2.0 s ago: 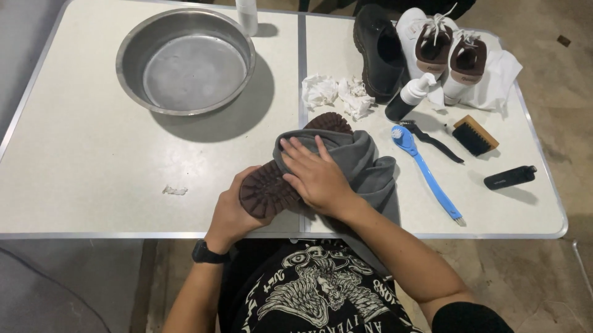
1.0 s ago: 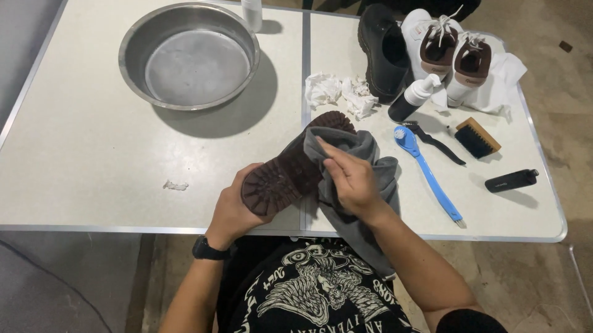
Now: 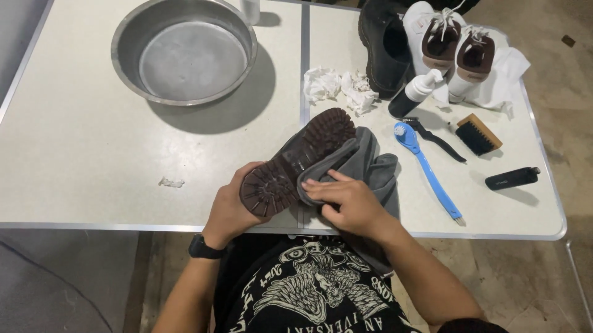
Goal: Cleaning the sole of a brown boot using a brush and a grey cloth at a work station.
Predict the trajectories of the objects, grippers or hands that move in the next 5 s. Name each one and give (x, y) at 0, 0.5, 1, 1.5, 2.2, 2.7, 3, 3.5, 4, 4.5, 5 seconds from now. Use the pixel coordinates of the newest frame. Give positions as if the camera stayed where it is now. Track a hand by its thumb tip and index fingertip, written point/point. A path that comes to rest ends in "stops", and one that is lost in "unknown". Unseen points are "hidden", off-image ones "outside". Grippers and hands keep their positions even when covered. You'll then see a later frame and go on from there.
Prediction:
grey cloth: (361, 185) (356, 175) (360, 183) (351, 190) (355, 173) (356, 177) (357, 181) (355, 184) (355, 173) (356, 179) (353, 192)
right hand: (324, 205)/(307, 197) (308, 182)/(280, 158) (325, 205)/(299, 197) (341, 166)/(320, 136) (303, 178)/(279, 151) (322, 197)/(295, 184) (326, 207)/(303, 201) (370, 154)/(362, 133) (311, 185)/(284, 173) (325, 205)/(298, 197) (350, 177)/(334, 150)

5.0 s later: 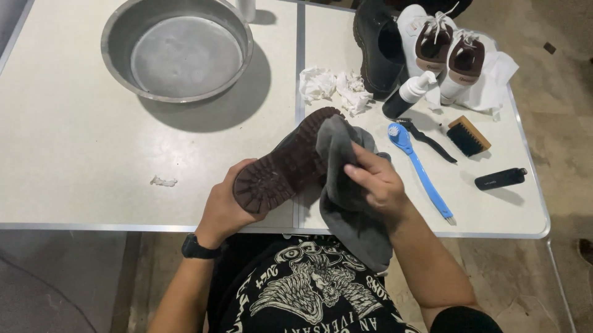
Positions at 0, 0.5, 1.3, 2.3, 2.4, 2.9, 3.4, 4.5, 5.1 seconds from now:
grey cloth: (350, 189) (349, 171) (345, 183) (355, 179) (355, 178) stops
right hand: (347, 174)/(331, 147) (296, 177)/(278, 158) (346, 153)/(339, 128) (315, 200)/(295, 193) (323, 196)/(301, 189) (289, 171)/(272, 149) (301, 182)/(281, 171) (304, 155)/(284, 132) (309, 185)/(286, 178)

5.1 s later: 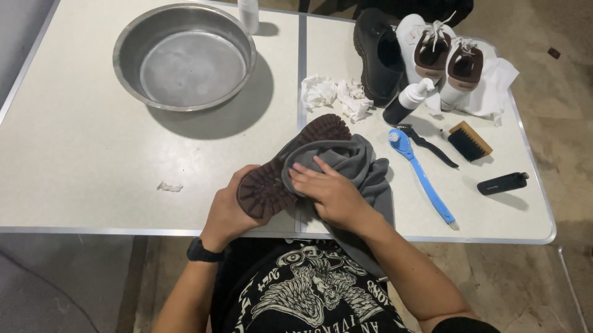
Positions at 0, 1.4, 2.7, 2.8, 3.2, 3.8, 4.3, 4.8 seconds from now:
grey cloth: (352, 180) (349, 193) (347, 184) (347, 183) (346, 180) stops
crumpled white tissue: (318, 92) (318, 92) (318, 92) (318, 92) (318, 92) (319, 101) (315, 110) (315, 110)
right hand: (310, 191)/(288, 184) (320, 169)/(302, 149) (283, 164)/(275, 153) (290, 169)/(276, 156) (283, 168)/(272, 156) (290, 177)/(274, 157) (282, 179)/(272, 151) (294, 189)/(280, 167)

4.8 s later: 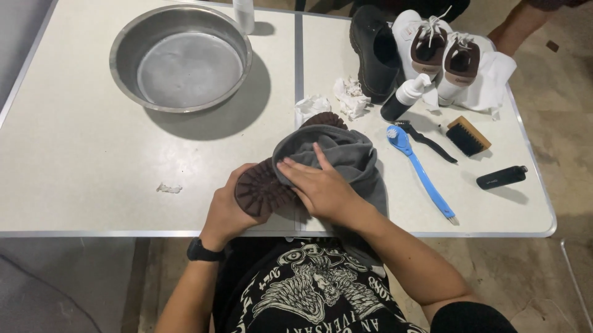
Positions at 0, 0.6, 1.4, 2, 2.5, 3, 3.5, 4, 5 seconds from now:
right hand: (293, 186)/(278, 164) (307, 198)/(286, 180) (297, 181)/(276, 161) (318, 208)/(293, 191) (298, 188)/(278, 169) (293, 175)/(273, 157) (315, 202)/(290, 185) (314, 204)/(289, 184) (307, 192)/(282, 175)

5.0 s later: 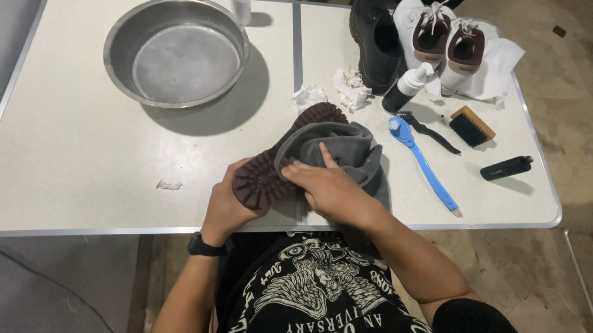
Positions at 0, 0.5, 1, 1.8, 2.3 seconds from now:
right hand: (307, 187)/(282, 170) (323, 202)/(300, 192) (327, 184)/(305, 163) (308, 182)/(274, 153) (304, 187)/(278, 162)

